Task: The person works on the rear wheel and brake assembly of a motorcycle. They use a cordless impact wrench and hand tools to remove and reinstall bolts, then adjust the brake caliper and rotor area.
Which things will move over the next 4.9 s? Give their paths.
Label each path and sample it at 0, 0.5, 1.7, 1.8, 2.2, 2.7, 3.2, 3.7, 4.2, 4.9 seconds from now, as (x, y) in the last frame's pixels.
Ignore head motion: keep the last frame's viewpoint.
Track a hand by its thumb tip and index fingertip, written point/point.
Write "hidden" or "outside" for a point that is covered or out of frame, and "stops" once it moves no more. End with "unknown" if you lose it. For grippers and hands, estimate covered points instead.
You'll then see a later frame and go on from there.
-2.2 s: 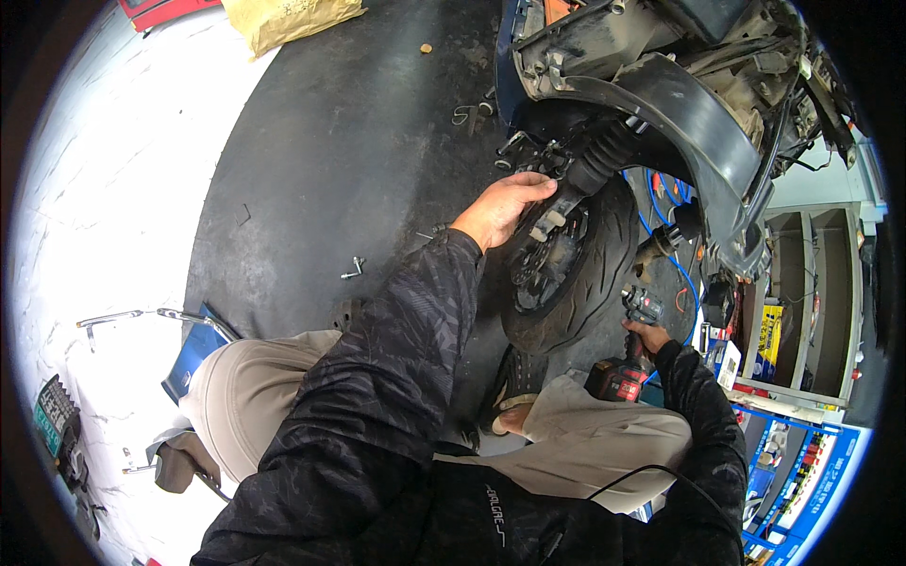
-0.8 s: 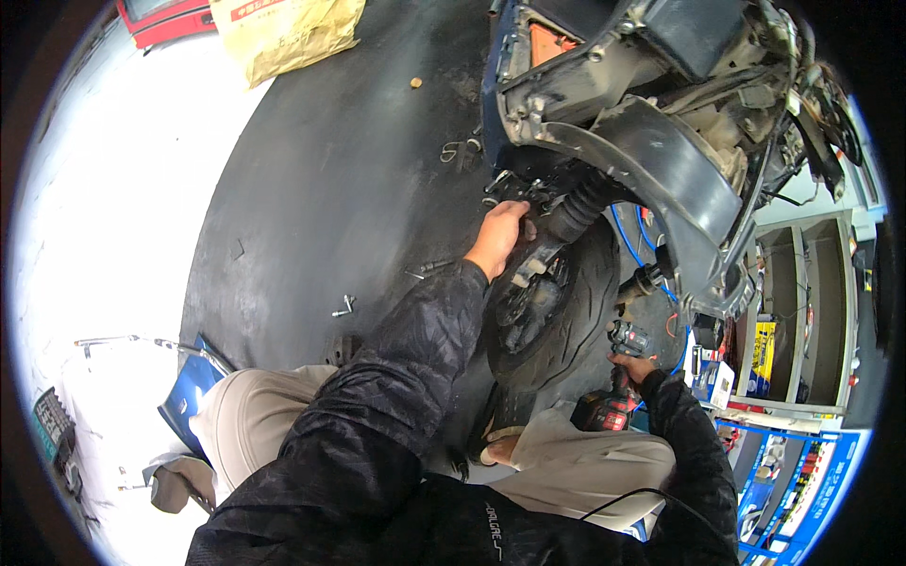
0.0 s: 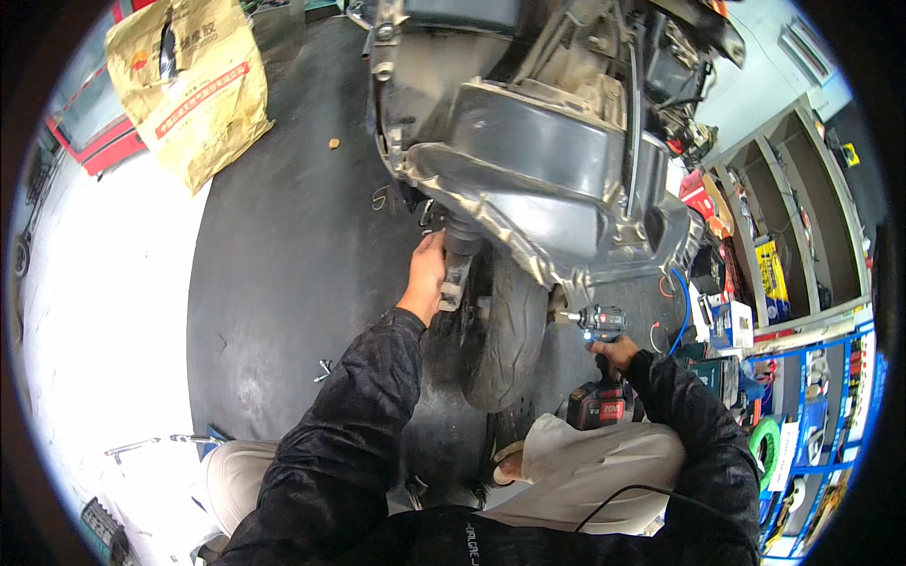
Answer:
cordless impact wrench: (603, 362) (598, 364) (598, 363) (600, 360) (595, 364) (591, 359) (582, 355) (571, 345) (575, 340) (598, 374)
scooter wheel with black tire: (503, 320) (503, 320) (503, 320) (503, 320) (503, 320) (503, 320) (503, 320) (503, 320) (496, 319) (482, 304)
black brake caliper with hose: (430, 221) hidden hidden hidden hidden hidden (406, 254) hidden hidden hidden
left hand: (440, 232)/(453, 235) (438, 236)/(448, 246) (436, 238)/(451, 242) (438, 234)/(452, 238) (439, 235)/(453, 242) (441, 235)/(453, 242) (382, 223)/(402, 236) (402, 337)/(399, 341) (496, 383)/(463, 319) (499, 337)/(425, 293)
right hand: (587, 348)/(592, 348) (583, 348)/(589, 349) (584, 352)/(587, 349) (583, 349)/(588, 347) (581, 349)/(585, 349) (579, 347)/(583, 349) (576, 343)/(580, 345) (568, 346)/(570, 339) (567, 350)/(574, 343) (584, 379)/(583, 382)

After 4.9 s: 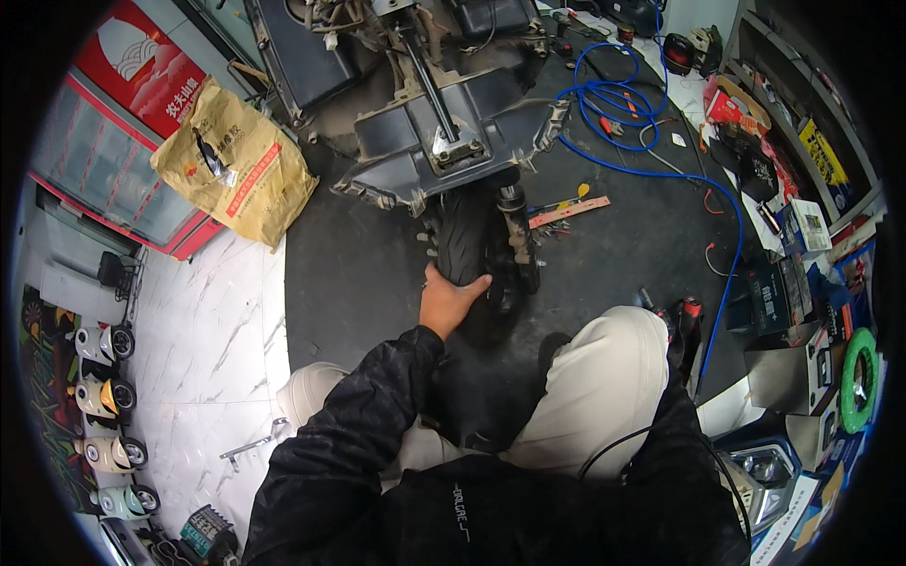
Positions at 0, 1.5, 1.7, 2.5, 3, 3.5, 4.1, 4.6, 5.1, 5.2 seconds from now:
cordless impact wrench: (662, 314) hidden hidden hidden (555, 338) stops
scooter wheel with black tire: (473, 258) (470, 250) (472, 244) (482, 233) (481, 239) (481, 238) (505, 244) (490, 254) stops
left hand: (487, 279)/(429, 262) (488, 292)/(452, 277) (484, 288)/(459, 280) (472, 254)/(463, 253) (484, 256)/(466, 256) (480, 261)/(472, 258) (387, 251)/(394, 238) (450, 258)/(460, 266) stops
right hand: (643, 320)/(647, 325) (544, 317)/(558, 299) (541, 308)/(555, 289) (487, 248)/(520, 245) (490, 236)/(514, 227) (477, 241)/(508, 224) (498, 293)/(542, 293) (517, 300)/(531, 300) (503, 287)/(517, 280) (505, 287)/(519, 283)

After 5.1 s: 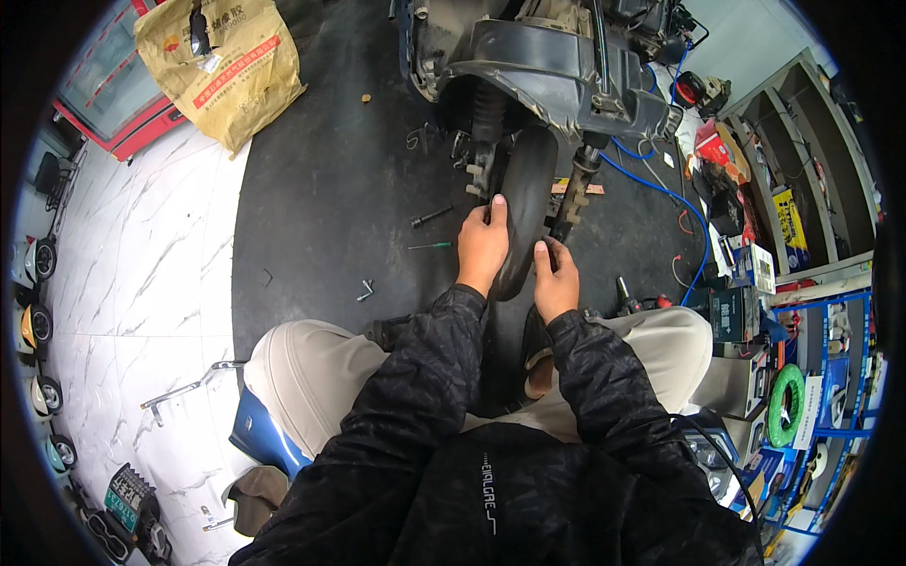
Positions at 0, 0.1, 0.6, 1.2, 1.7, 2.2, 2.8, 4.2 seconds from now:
left hand: (498, 197)/(494, 213) (498, 196)/(494, 213) (496, 199)/(491, 215) (497, 202)/(489, 216) (500, 201)/(490, 213) (490, 204)/(490, 224) (479, 236)/(494, 246) (522, 311)/(508, 314)
right hand: (542, 242)/(545, 239) (540, 242)/(544, 241) (542, 239)/(542, 240) (536, 245)/(539, 245) (541, 224)/(549, 217) (529, 228)/(541, 227) (542, 235)/(543, 232) (573, 201)/(602, 181)

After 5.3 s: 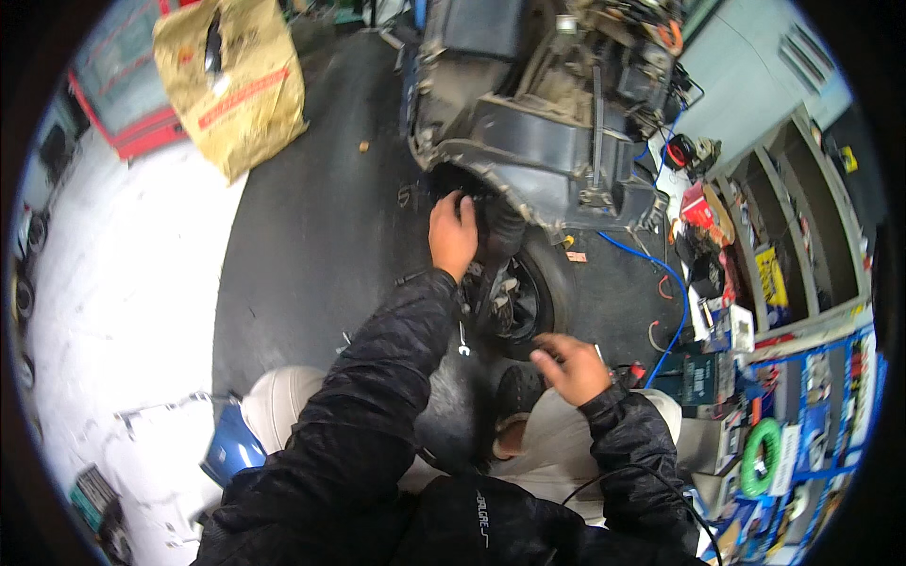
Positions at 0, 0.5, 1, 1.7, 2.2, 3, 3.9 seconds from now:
black brake caliper with hose: (459, 202) hidden hidden (427, 187) (411, 183) (425, 245) (435, 256)
left hand: (467, 216)/(459, 210) (452, 198)/(452, 192) (451, 197)/(451, 189) (442, 188)/(435, 184) (428, 191)/(420, 190) (460, 239)/(453, 237) (449, 270)/(425, 240)
right hand: (535, 362)/(539, 345) (470, 398)/(475, 371) (480, 399)/(482, 370) (481, 394)/(485, 367) (488, 396)/(493, 369) (505, 396)/(511, 370) (496, 403)/(503, 379)

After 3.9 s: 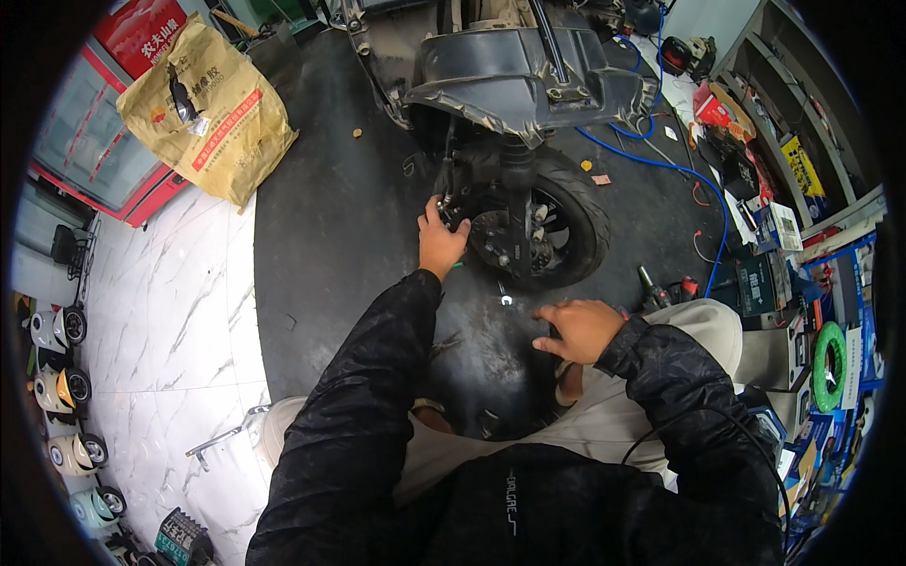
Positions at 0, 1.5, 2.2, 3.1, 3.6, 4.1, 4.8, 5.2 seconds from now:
black brake caliper with hose: (452, 214) (452, 219) (463, 219) (478, 208) (460, 212) (448, 215) (402, 252) (405, 249)
left hand: (465, 222)/(434, 200) (445, 216)/(433, 218) (466, 224)/(460, 222) (487, 217)/(465, 212) (473, 218)/(452, 212) (441, 208)/(444, 200) (398, 257)/(393, 251) (399, 258)/(395, 252)
right hand: (538, 345)/(542, 319) (520, 372)/(522, 343) (518, 367)/(509, 332) (556, 336)/(559, 303) (547, 222)/(599, 186) (529, 280)/(565, 223) (521, 254)/(552, 202) (521, 252)/(552, 202)

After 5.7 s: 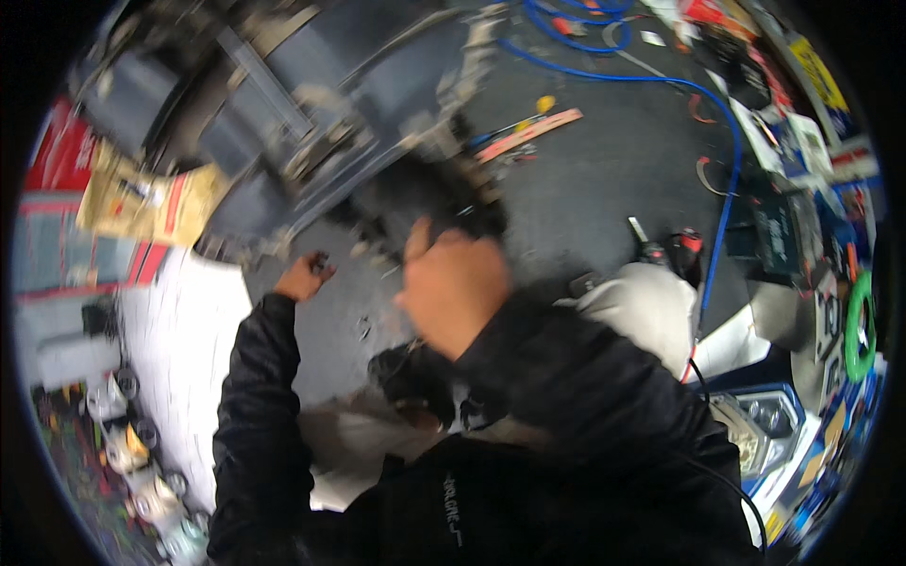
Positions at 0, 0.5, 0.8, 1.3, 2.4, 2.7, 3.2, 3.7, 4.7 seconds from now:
scooter wheel with black tire: (425, 212) (436, 225) (436, 225) (436, 225) (452, 237) (456, 226) (438, 217) (424, 232) (424, 232)
black brake caliper with hose: (370, 246) (382, 235) (392, 227) (392, 227) (392, 227) (392, 227) (392, 227) (392, 227) hidden
silver bolt: (364, 323) (364, 323) (364, 323) (368, 321) hidden hidden (413, 309) (417, 306) (384, 249)
silver bolt: (365, 334) (365, 334) (365, 334) (370, 327) hidden hidden hidden hidden (339, 277)
left hand: (334, 267)/(323, 258) (349, 338)/(341, 325) (372, 337)/(360, 317) (384, 328)/(373, 320) (396, 322)/(388, 321) (416, 319)/(411, 313) (429, 298)/(432, 298) (431, 291)/(442, 286) (358, 233)/(363, 233)
right hand: (412, 284)/(429, 230) (400, 357)/(393, 301) (432, 374)/(427, 325) (434, 379)/(431, 335) (465, 245)/(506, 254) (480, 217)/(521, 227) (491, 190)/(525, 198) (442, 320)/(448, 277) (416, 228)/(422, 214)

